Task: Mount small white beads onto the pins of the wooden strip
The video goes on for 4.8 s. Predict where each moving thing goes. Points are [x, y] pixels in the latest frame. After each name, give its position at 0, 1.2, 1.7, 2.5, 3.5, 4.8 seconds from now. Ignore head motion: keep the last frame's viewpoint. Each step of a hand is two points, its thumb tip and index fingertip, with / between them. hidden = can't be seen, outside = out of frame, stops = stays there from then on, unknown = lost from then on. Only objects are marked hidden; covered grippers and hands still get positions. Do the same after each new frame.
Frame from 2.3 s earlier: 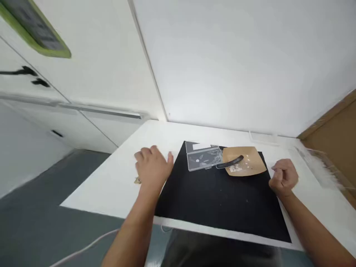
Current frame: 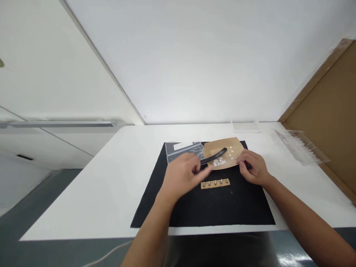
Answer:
curved black nail file: [214, 156] [214, 156] [214, 156] [214, 156] [216, 156] [228, 156]
small clear nail tip: hidden hidden hidden [225, 166] [238, 151] [233, 154]
left hand: [211, 165]/[196, 171] [184, 158]/[182, 161] [185, 156]/[184, 158] [224, 166]/[221, 170] [216, 163]/[209, 160] [222, 161]/[227, 156]
right hand: [241, 164]/[238, 165] [239, 167]/[235, 168] [238, 167]/[235, 168] [226, 168]/[226, 164] [240, 153]/[239, 151] [234, 156]/[237, 159]

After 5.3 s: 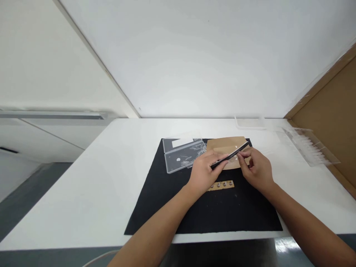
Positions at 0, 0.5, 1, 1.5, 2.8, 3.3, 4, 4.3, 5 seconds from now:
small clear nail tip: [238, 154] [237, 154] [234, 155] [231, 158] [235, 156] [231, 160] [231, 164] stops
left hand: [227, 161]/[231, 155] [226, 162]/[230, 157] [226, 161]/[231, 158] [226, 160]/[228, 157] [226, 160]/[229, 154] [226, 162]/[230, 158] [228, 165]/[229, 162] stops
right hand: [239, 156]/[241, 157] [238, 156]/[240, 158] [235, 157]/[238, 160] [233, 157]/[237, 162] [237, 158]/[239, 156] [232, 163]/[234, 163] [233, 168]/[233, 165] stops

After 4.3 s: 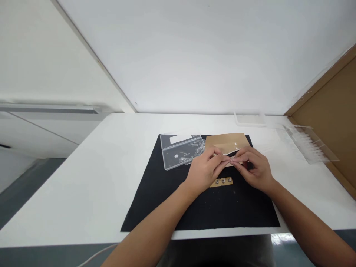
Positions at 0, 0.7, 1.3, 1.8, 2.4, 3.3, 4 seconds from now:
small clear nail tip: [230, 160] [230, 160] [236, 152] [238, 149] [235, 150] [231, 151] [229, 152]
left hand: [228, 162]/[228, 159] [227, 163]/[227, 160] [226, 159]/[228, 149] [227, 157]/[231, 153] [227, 157]/[231, 153] [227, 155]/[228, 152] [226, 155]/[228, 152]
right hand: [234, 163]/[234, 163] [232, 164]/[232, 161] [237, 154]/[239, 155] [239, 150]/[241, 152] [236, 150]/[238, 154] [234, 149]/[236, 155] [232, 151]/[236, 157]

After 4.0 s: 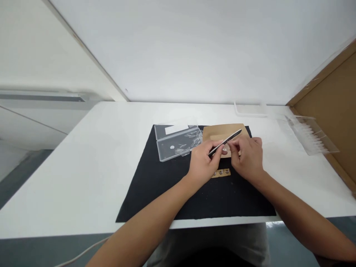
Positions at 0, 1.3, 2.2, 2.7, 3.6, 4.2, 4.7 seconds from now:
curved black nail file: [225, 142] [227, 138] [230, 138] [226, 136] [227, 137] [233, 144] [231, 144]
small clear nail tip: [228, 143] [241, 137] [240, 139] [228, 163] [227, 162] [240, 143] [235, 144]
left hand: [225, 146]/[227, 143] [223, 145]/[225, 140] [222, 147]/[227, 141] [219, 145]/[221, 139] [219, 145]/[220, 142] [229, 151]/[230, 148] [228, 151]/[227, 151]
right hand: [232, 141]/[235, 148] [242, 140]/[245, 141] [241, 141]/[244, 143] [231, 165]/[232, 167] [229, 165]/[231, 166] [240, 144]/[242, 147] [236, 145]/[239, 149]

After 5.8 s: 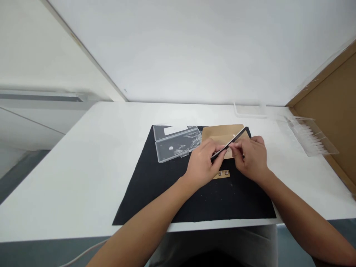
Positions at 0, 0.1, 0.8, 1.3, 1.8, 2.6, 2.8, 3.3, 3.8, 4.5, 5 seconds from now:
curved black nail file: [229, 144] [228, 143] [227, 142] [225, 143] [226, 143] [225, 141] [224, 141] [224, 142] [224, 142] [195, 130] [187, 131]
small clear nail tip: [230, 145] [234, 140] [229, 143] [227, 144] [233, 137] [231, 137] [225, 142] [227, 139] [225, 142] [226, 148] [224, 148]
left hand: [224, 150]/[224, 151] [224, 150]/[224, 151] [222, 149]/[223, 151] [221, 149]/[222, 150] [222, 148]/[223, 149] [221, 147]/[220, 149] [220, 147]/[220, 149] [220, 148]/[220, 149] [220, 148]/[221, 149] [194, 135]/[195, 133] [187, 139]/[188, 133]
right hand: [231, 145]/[236, 150] [234, 142]/[237, 148] [232, 141]/[236, 147] [230, 141]/[235, 147] [233, 138]/[237, 144] [232, 137]/[236, 144] [229, 139]/[233, 146] [230, 136]/[234, 144] [229, 139]/[233, 147] [227, 146]/[236, 152] [228, 148]/[235, 154]

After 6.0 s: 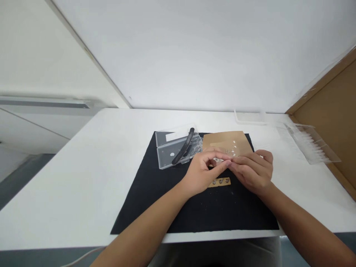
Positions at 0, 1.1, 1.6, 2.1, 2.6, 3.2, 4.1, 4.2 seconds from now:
small clear nail tip: [230, 160] [226, 163] [211, 177] hidden hidden hidden hidden hidden
left hand: [231, 162]/[232, 161] [226, 163]/[225, 164] [201, 142]/[202, 148] [204, 146]/[207, 149] stops
right hand: [231, 162]/[235, 170] [223, 161]/[228, 159] [207, 184]/[216, 176] [197, 189]/[205, 179] stops

